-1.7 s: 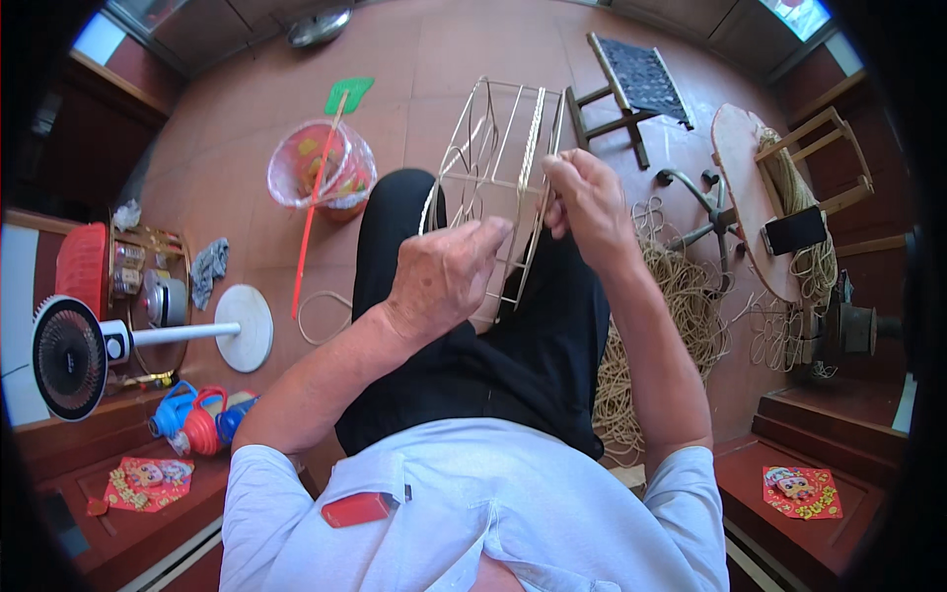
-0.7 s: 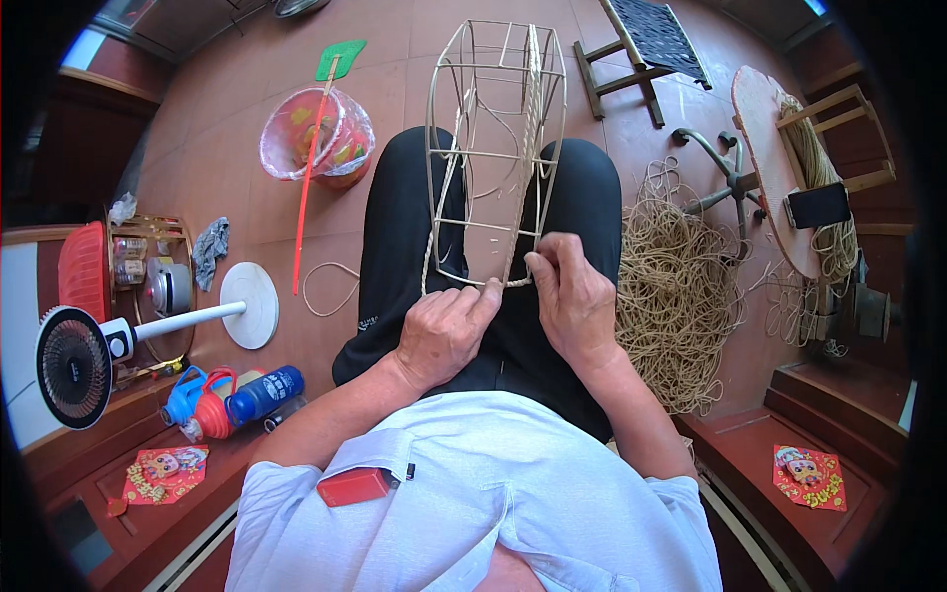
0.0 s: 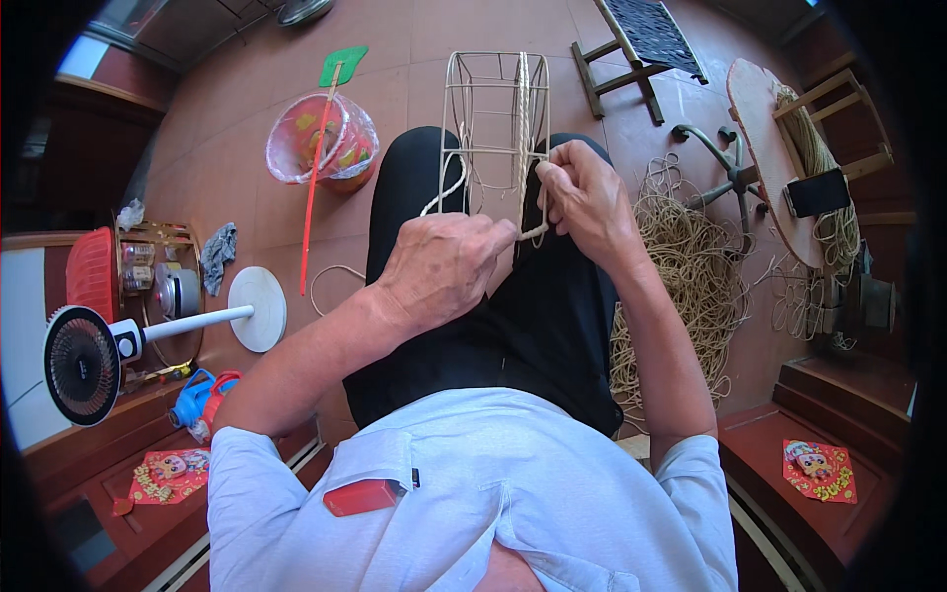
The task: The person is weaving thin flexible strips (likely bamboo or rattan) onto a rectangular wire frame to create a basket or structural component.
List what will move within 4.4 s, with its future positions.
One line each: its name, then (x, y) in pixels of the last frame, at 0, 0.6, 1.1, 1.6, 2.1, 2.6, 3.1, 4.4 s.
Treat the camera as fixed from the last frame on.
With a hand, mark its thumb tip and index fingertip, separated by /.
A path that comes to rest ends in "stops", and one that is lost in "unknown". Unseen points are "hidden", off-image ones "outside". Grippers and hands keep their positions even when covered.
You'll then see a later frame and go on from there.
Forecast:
rectangular wire basket frame: (496, 148) (484, 157) (474, 154) (467, 163) (482, 166) (487, 167) (485, 166) (489, 139)
tan twisted weaving cord: (436, 204) (447, 186) (456, 229) (286, 191) (400, 265) (424, 255) (433, 262) (262, 179)
left hand: (483, 258)/(502, 239) (463, 260)/(480, 253) (449, 204)/(453, 194) (121, 78)/(125, 75) (461, 299)/(468, 279) (493, 323)/(488, 311) (505, 336)/(495, 332) unknown
right hand: (545, 167)/(551, 175) (516, 248)/(491, 230) (507, 250)/(492, 241) (506, 265)/(500, 269) (516, 279)/(504, 292) (509, 291)/(501, 306) (521, 269)/(512, 287) (518, 222)/(523, 217)

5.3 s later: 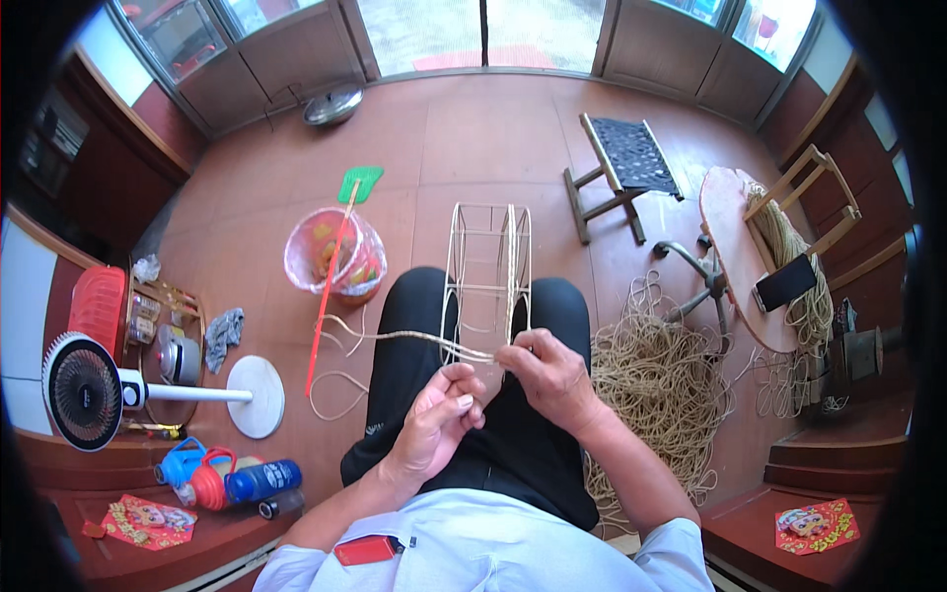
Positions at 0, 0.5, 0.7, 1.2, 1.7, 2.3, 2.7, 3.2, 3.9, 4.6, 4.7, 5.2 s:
tan twisted weaving cord: (414, 337) (428, 315) (426, 322) (312, 306) (390, 332) (414, 328) (337, 345) (405, 333) (412, 321) (370, 390) (317, 355) (415, 315)
left hand: (466, 395)/(470, 361) (503, 402)/(494, 410) (470, 398)/(465, 423) (190, 254)/(181, 280) (386, 357)/(393, 340) (478, 398)/(473, 401) (258, 317)/(245, 342) (239, 300)/(243, 292) (449, 398)/(451, 366) (279, 408)/(279, 417) (139, 327)/(159, 355) (355, 349)/(359, 325)
right hand: (519, 362)/(505, 353) (516, 362)/(503, 352) (501, 367)/(499, 358) (491, 361)/(502, 355) (495, 363)/(493, 356) (494, 367)/(498, 358) (482, 369)/(498, 363) (489, 357)/(512, 359) (494, 360)/(499, 352) (485, 371)/(498, 357) (484, 368)/(499, 357) (483, 356)/(498, 355)

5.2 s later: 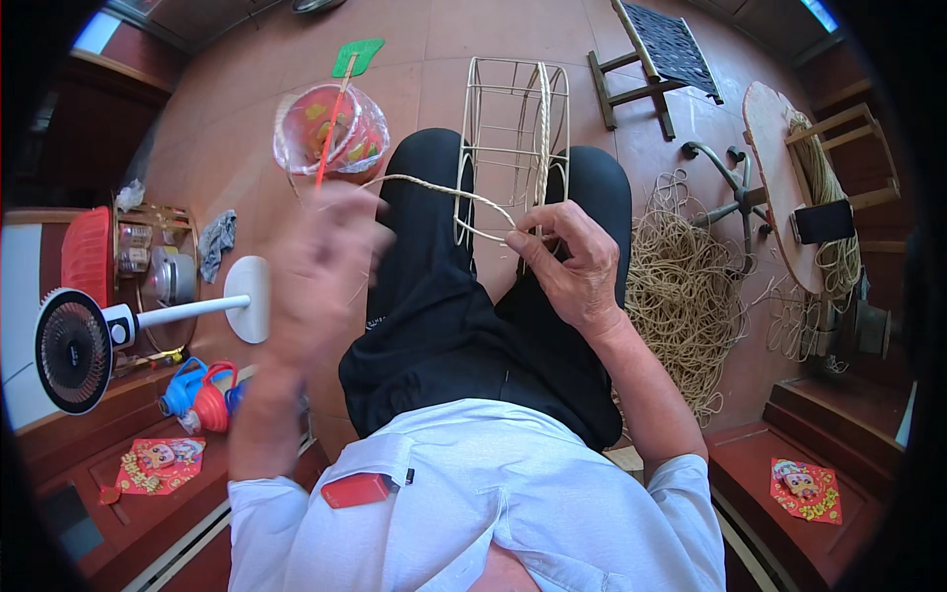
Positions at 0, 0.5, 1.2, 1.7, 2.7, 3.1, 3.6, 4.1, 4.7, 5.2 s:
tan twisted weaving cord: (429, 185) (435, 198) (327, 225) (386, 185) (431, 189) (439, 193) (292, 191) (415, 191) (506, 199) (513, 169)
left hand: (355, 227)/(359, 197) (513, 270)/(518, 241) (174, 189)/(166, 217) (267, 163)/(274, 144) (491, 288)/(484, 300) (474, 311)/(468, 315) (61, 169)/(76, 197) (445, 242)/(449, 238) (501, 190)/(489, 177) (514, 152)/(499, 143)
right hand: (510, 236)/(528, 235) (523, 248)/(525, 235) (501, 254)/(525, 250) (504, 244)/(524, 244) (521, 259)/(527, 238) (510, 263)/(520, 238) (504, 251)/(521, 244) (514, 245)/(529, 238) (525, 247)/(541, 234) (576, 227)/(585, 205)

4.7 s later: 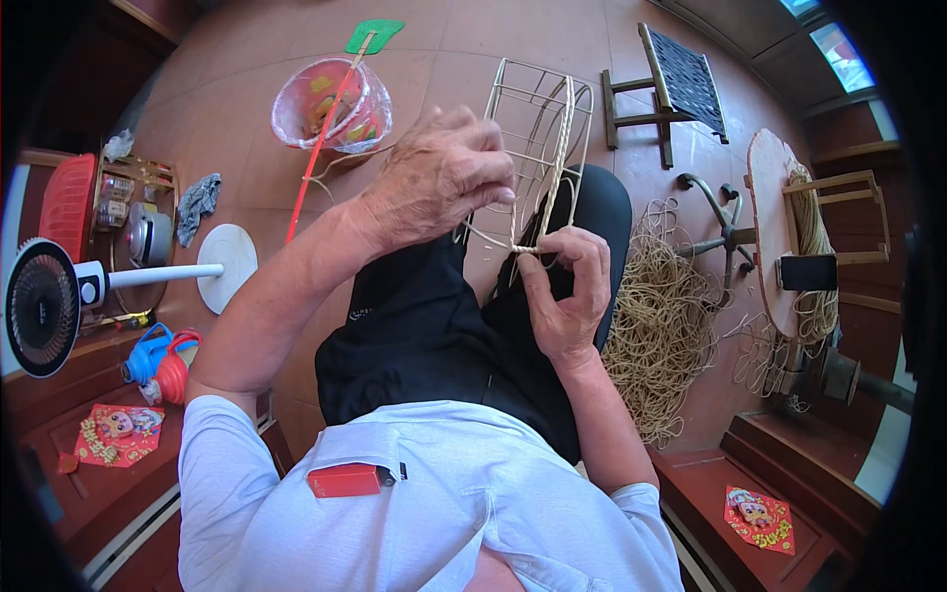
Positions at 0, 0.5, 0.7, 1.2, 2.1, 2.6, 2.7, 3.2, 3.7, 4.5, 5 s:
rectangular wire basket frame: (530, 155) (526, 157) (527, 156) (508, 183) (510, 204) (517, 201) (513, 206) (507, 197) (503, 196) (564, 115) (541, 185)
tan twisted weaving cord: (512, 207) (523, 178) (524, 175) (503, 237) (520, 173) (529, 166) (526, 168) (516, 157) (506, 158) (551, 150) (528, 242)
left hand: (508, 197)/(498, 182) (526, 160)/(513, 150) (524, 158)/(511, 149) (503, 230)/(491, 215) (540, 88)/(521, 74) (553, 70)/(533, 56) (549, 78)/(530, 64) (530, 80)/(517, 73) (529, 79)/(524, 82) (561, 88)/(561, 80) (517, 231)/(536, 221)
right hand: (522, 257)/(541, 248) (576, 245)/(587, 225) (572, 213)/(589, 189) (534, 268)/(545, 237) (528, 302)/(541, 269) (536, 295)/(548, 260) (533, 300)/(544, 266) (522, 307)/(533, 278) (520, 309)/(529, 280) (614, 227)/(606, 204) (598, 171)/(587, 162)

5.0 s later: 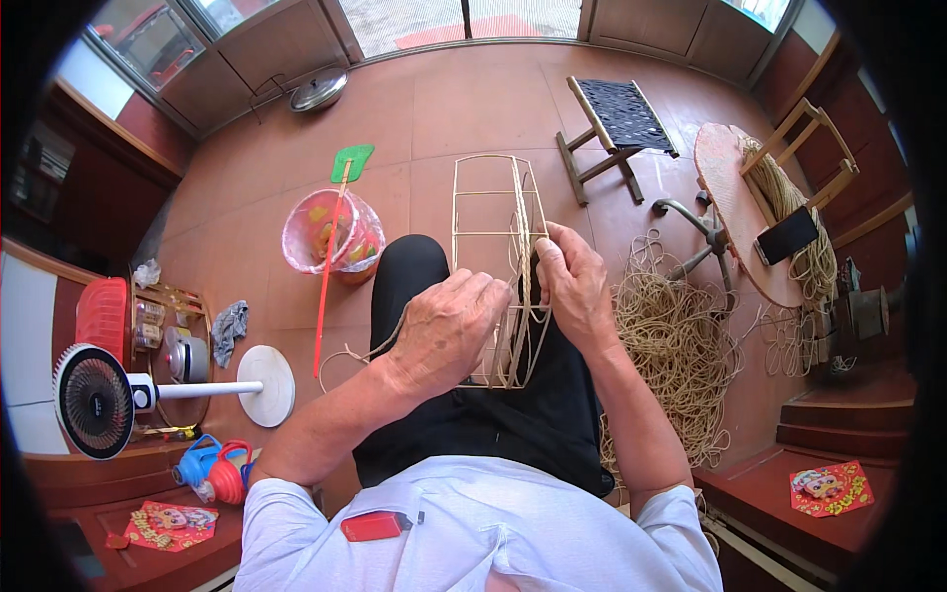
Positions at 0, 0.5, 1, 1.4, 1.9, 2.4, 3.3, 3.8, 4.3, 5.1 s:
rectangular wire basket frame: (497, 269) (492, 256) (485, 274) (489, 292) (487, 291) (484, 293) (487, 292) (489, 293) (489, 297) (483, 302)
tan twisted weaving cord: (496, 318) (492, 319) (479, 298) (485, 259) (487, 249) (487, 249) (487, 230) (448, 208) (491, 230) (492, 221)
left hand: (485, 312)/(496, 300) (487, 312)/(484, 306) (468, 280)/(468, 275) (475, 212)/(474, 204) (475, 195)/(479, 190) (470, 189)/(472, 186) (476, 187)/(475, 194) (478, 227)/(473, 203) (485, 231)/(478, 218) (494, 192)/(495, 184)
right hand: (541, 242)/(535, 236) (539, 258)/(541, 232) (527, 320)/(533, 289) (525, 351)/(535, 321) (523, 351)/(534, 321) (544, 321)/(545, 301) (490, 191)/(496, 186) (500, 194)/(499, 193) (505, 196)/(503, 197) (502, 205)/(504, 203)

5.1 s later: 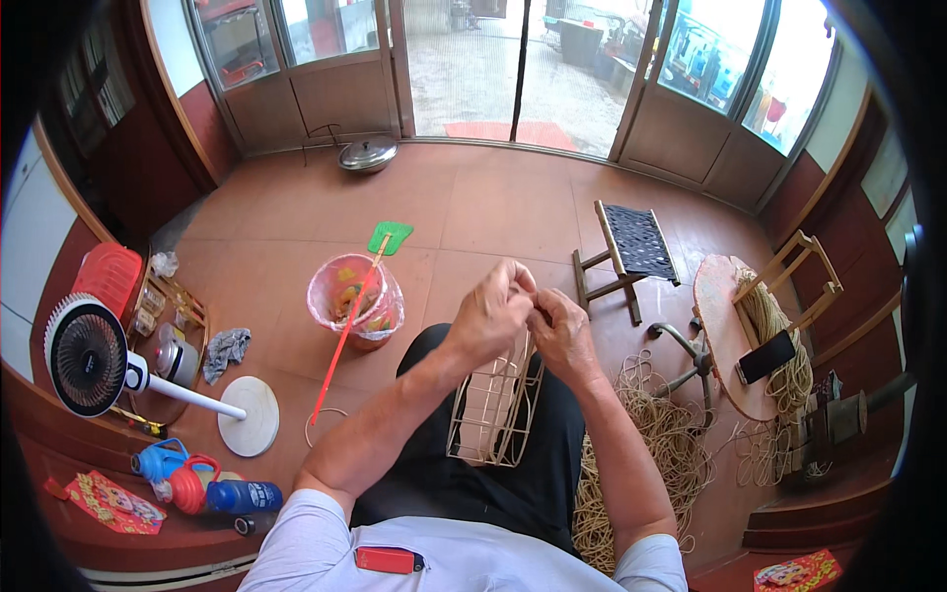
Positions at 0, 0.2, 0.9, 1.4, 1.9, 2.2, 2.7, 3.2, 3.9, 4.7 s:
rectangular wire basket frame: (494, 385) (498, 377) (496, 377) (497, 382) (498, 381) (498, 382) (495, 378) (492, 363) (485, 364) (501, 371)
tan twisted weaving cord: (518, 318) (523, 303) (504, 303) (514, 320) (514, 337) (508, 362) (497, 371) (487, 350) (471, 350) (505, 355)
left hand: (526, 295)/(527, 287) (534, 264)/(538, 258) (490, 313)/(493, 302) (505, 325)/(501, 315) (507, 353)/(503, 352) (493, 400)/(495, 395) (471, 446)/(476, 436) (467, 414)/(475, 406) (449, 418)/(456, 412) (473, 430)/(483, 416)
right hand: (528, 306)/(530, 304) (525, 300)/(530, 297) (520, 298)/(523, 296) (531, 302)/(526, 299) (513, 300)/(523, 307) (524, 315)/(528, 315) (517, 434)/(527, 418) (514, 401)/(520, 392) (573, 480)/(584, 467) (633, 373)/(632, 362)

